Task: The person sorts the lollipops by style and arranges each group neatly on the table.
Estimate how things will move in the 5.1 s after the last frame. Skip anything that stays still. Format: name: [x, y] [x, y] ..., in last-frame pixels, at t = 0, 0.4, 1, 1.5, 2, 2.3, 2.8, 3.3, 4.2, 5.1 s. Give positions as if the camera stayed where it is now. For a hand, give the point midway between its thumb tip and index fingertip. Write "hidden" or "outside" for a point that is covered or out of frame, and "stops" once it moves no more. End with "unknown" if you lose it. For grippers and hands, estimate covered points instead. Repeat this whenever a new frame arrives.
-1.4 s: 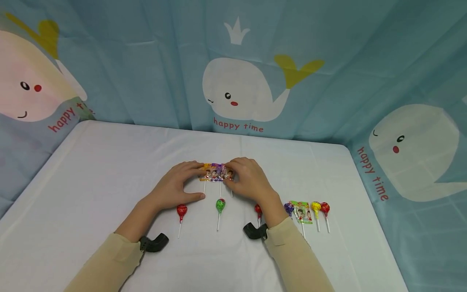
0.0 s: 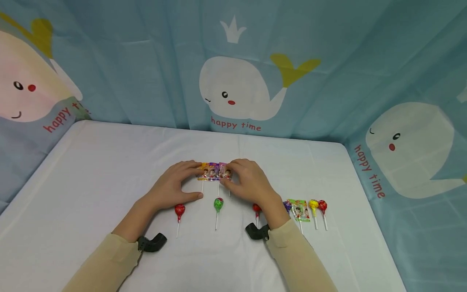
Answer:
right hand: [218, 175] [219, 177] [224, 181] [234, 185] [240, 188] [245, 190] [255, 194] [264, 195] [277, 200] [288, 206]

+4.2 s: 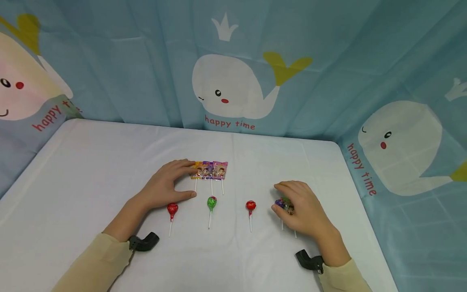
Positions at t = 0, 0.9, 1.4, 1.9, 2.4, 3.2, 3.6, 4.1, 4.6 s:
green flat-wrapped lollipop: [290, 208] [293, 208] [294, 209] [294, 209] [295, 208] [294, 207] [294, 205] [294, 201] [291, 196]
right hand: [270, 199] [281, 205] [285, 207] [286, 208] [286, 208] [287, 207] [287, 205] [286, 200] [284, 196]

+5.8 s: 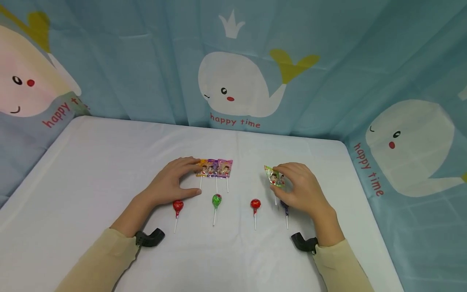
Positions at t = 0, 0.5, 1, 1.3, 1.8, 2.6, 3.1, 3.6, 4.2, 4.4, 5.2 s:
green flat-wrapped lollipop: [275, 178] [268, 174] [259, 167] [256, 165] [249, 163] [238, 163] [236, 164] [235, 167] stops
right hand: [269, 179] [262, 175] [253, 168] [249, 166] [241, 164] [230, 163] [228, 164] [228, 167] stops

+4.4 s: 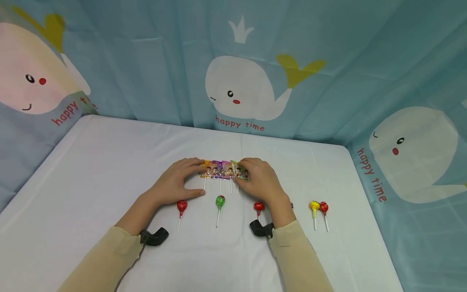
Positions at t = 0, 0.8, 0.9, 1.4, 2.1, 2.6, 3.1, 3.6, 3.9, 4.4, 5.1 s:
red round lollipop: [182, 208] [182, 208] [182, 208] [182, 208] [182, 208] [182, 208] [182, 208] [181, 208] [182, 207] [183, 205] [192, 197]
left hand: [201, 182] [201, 182] [201, 182] [197, 182] [183, 210] [178, 219] [177, 220] [177, 220] [177, 218] [179, 215] [187, 205]
right hand: [231, 172] [232, 172] [232, 171] [232, 172] [221, 195] [211, 209] [210, 213] stops

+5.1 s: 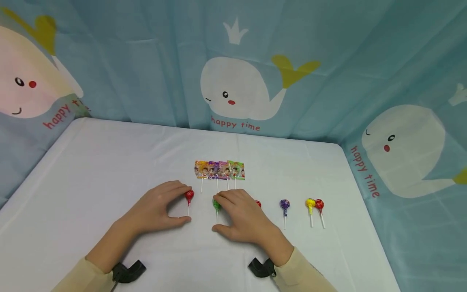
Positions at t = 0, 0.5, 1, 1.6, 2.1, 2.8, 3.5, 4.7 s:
green round lollipop: [217, 205] [218, 205] [219, 205] [219, 206] [215, 203] [203, 200] [204, 201] [208, 201]
right hand: [208, 214] [209, 215] [211, 216] [210, 215] [207, 211] [195, 209] [193, 209] [203, 201]

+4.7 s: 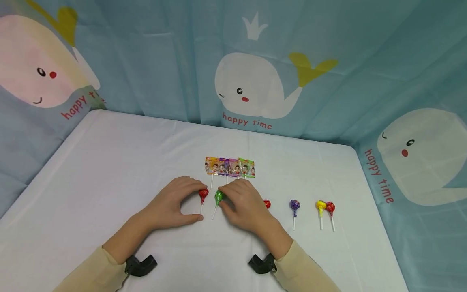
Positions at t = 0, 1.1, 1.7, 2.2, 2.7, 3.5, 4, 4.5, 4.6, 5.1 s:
right hand: [213, 198] [207, 197] [221, 199] [243, 207] [259, 212] [262, 216] [261, 216] [260, 215] [260, 214] [254, 212]

